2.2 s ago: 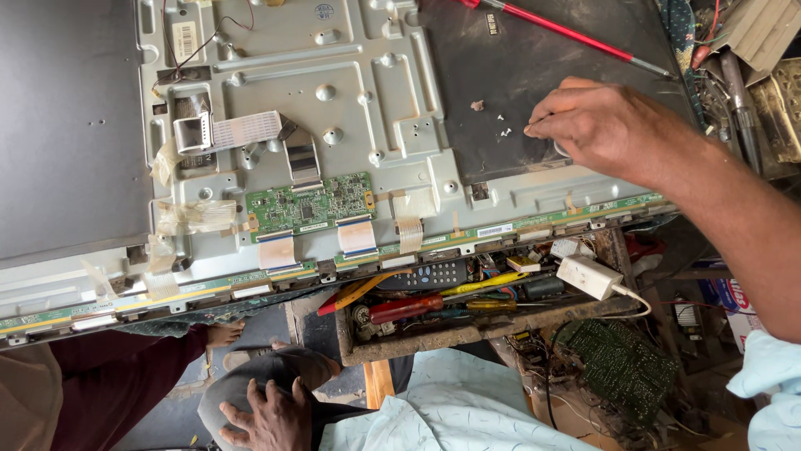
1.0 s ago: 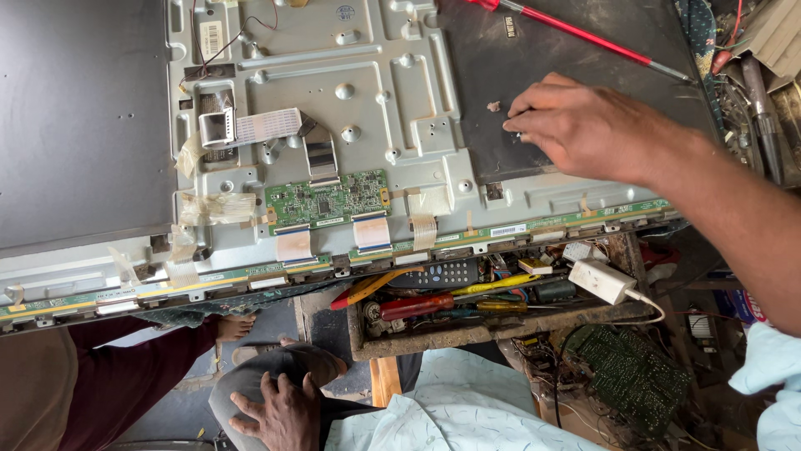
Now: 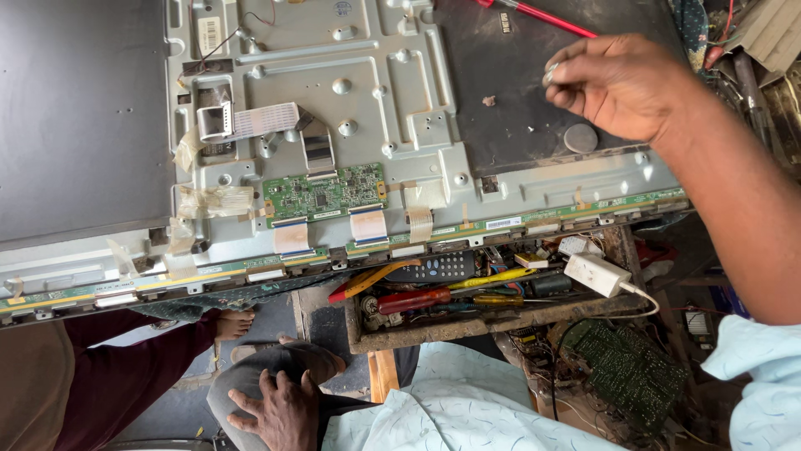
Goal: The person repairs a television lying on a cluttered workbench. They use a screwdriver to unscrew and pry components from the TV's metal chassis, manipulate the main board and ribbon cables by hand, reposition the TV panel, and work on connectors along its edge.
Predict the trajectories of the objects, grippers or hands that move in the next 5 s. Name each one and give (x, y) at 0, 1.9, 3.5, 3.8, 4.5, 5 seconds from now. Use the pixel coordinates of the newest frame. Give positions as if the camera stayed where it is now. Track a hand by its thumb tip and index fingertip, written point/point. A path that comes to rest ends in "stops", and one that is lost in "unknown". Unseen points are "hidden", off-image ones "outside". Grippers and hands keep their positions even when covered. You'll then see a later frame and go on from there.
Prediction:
left hand: (306, 378)/(286, 380) (326, 379)/(308, 360) unknown

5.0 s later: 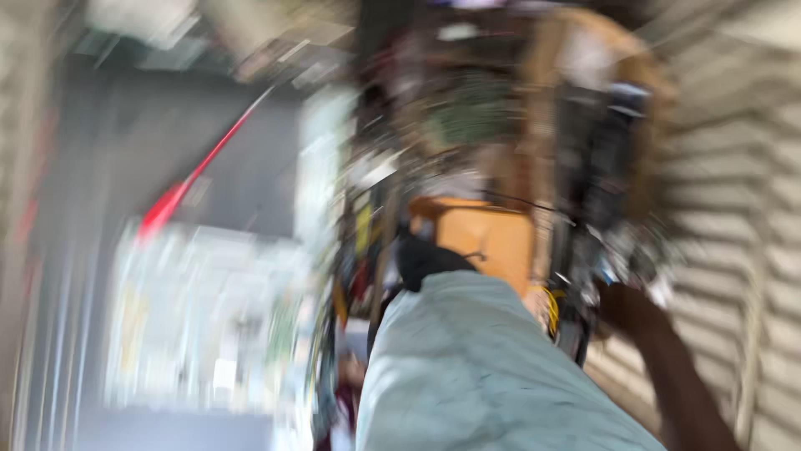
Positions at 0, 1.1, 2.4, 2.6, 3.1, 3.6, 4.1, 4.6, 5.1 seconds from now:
left hand: (370, 330)/(373, 347) (409, 310)/(412, 333) (385, 328)/(387, 376) (368, 333)/(374, 378) (368, 342)/(379, 373) stops
right hand: (585, 299)/(593, 274) (444, 195)/(443, 181) (407, 190)/(398, 163) (420, 210)/(407, 199) (325, 281)/(322, 284) (321, 278)/(319, 284) (320, 273)/(319, 279) (320, 273)/(319, 277) (319, 278)/(310, 290)

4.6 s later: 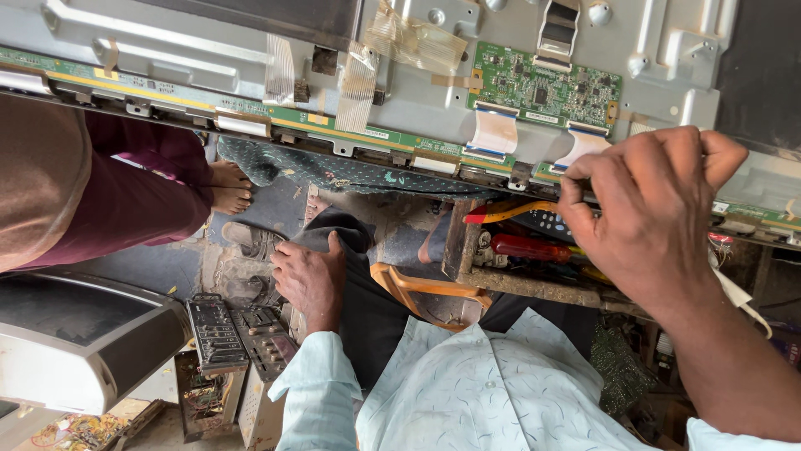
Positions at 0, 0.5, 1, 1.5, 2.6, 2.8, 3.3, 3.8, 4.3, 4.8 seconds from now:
left hand: (334, 235)/(290, 253) (335, 234)/(290, 252) (334, 235)/(289, 252) (334, 235)/(288, 252) (335, 234)/(290, 252) (334, 234)/(289, 252) (334, 233)/(289, 251) (333, 234)/(287, 250) (405, 249)/(331, 236) (547, 196)/(436, 162)
right hand: (576, 178)/(591, 177) (581, 178)/(587, 159) (578, 173)/(577, 147) (576, 176)/(580, 153) (570, 179)/(574, 158) (571, 180)/(579, 157) (607, 191)/(586, 163) (615, 168)/(559, 164) (617, 151)/(553, 157) (606, 164)/(553, 156)

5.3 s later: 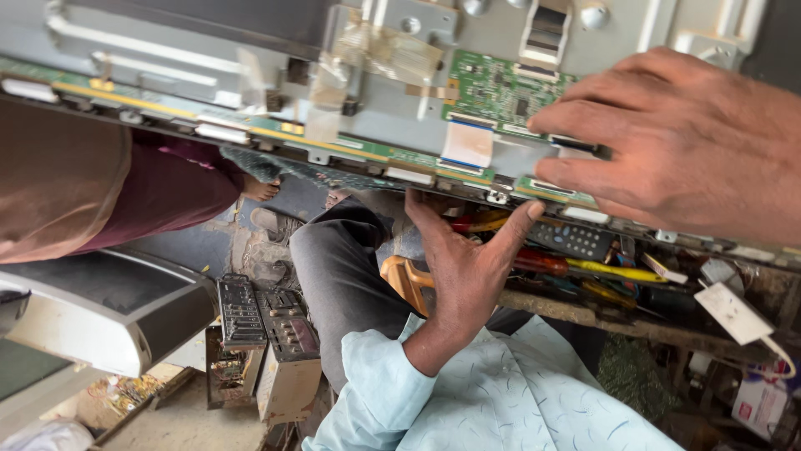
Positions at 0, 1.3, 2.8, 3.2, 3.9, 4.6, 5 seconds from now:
left hand: (536, 206)/(443, 166) (443, 190)/(398, 158) (449, 187)/(415, 161) (450, 186)/(416, 161) (450, 187)/(415, 160) (457, 188)/(420, 164) (458, 190)/(419, 165)
right hand: (609, 206)/(552, 166) (498, 166)/(502, 162) (497, 165)/(507, 165) (489, 174)/(505, 162) (495, 194)/(498, 164) (537, 150)/(476, 131) (528, 161)/(472, 127)

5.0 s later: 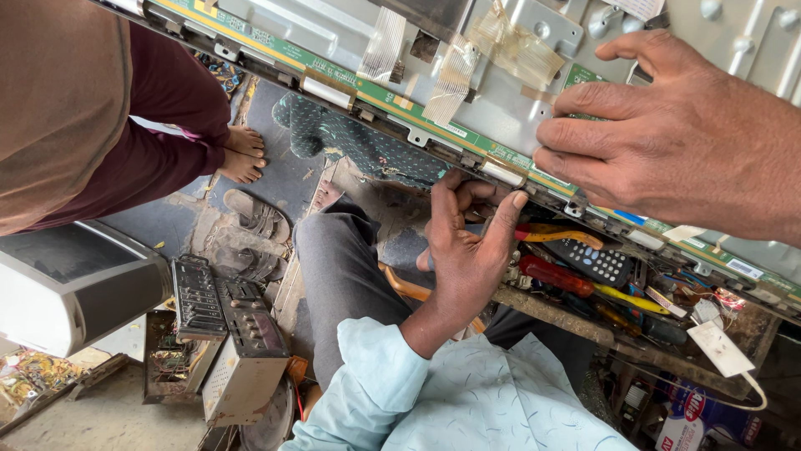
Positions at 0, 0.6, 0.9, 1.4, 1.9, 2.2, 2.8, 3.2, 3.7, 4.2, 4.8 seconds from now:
left hand: (520, 198)/(482, 169) (518, 199)/(480, 169) (511, 199)/(472, 167) (383, 254)/(346, 227) (369, 258)/(302, 225) (368, 239)/(295, 212) (367, 231)/(298, 213) (366, 231)/(296, 212) (366, 231)/(298, 213) (367, 231)/(298, 212) (358, 229)/(291, 213)
right hand: (594, 182)/(548, 141) (599, 185)/(555, 141) (617, 183)/(583, 117) outside (699, 317)/(744, 304) (717, 268)/(747, 251) (619, 262)/(666, 219) (603, 226)/(660, 154) (545, 223)/(597, 148) (610, 169)/(680, 99) (621, 335)/(665, 330)

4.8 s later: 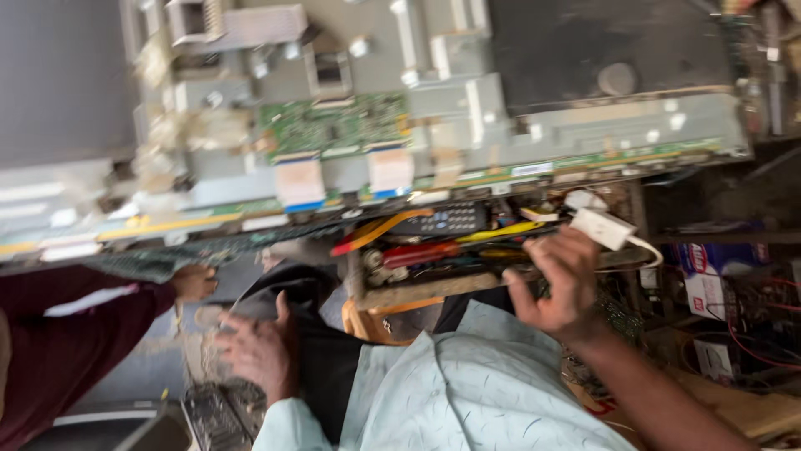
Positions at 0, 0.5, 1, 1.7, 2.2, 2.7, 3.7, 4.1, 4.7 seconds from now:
right hand: (512, 267)/(533, 245) (557, 247)/(582, 231) (634, 152)/(661, 112) (612, 140)/(613, 118) (605, 155)/(626, 136) (611, 163)/(638, 145) (582, 167)/(608, 130) (508, 154)/(515, 107) (509, 148)/(505, 105)

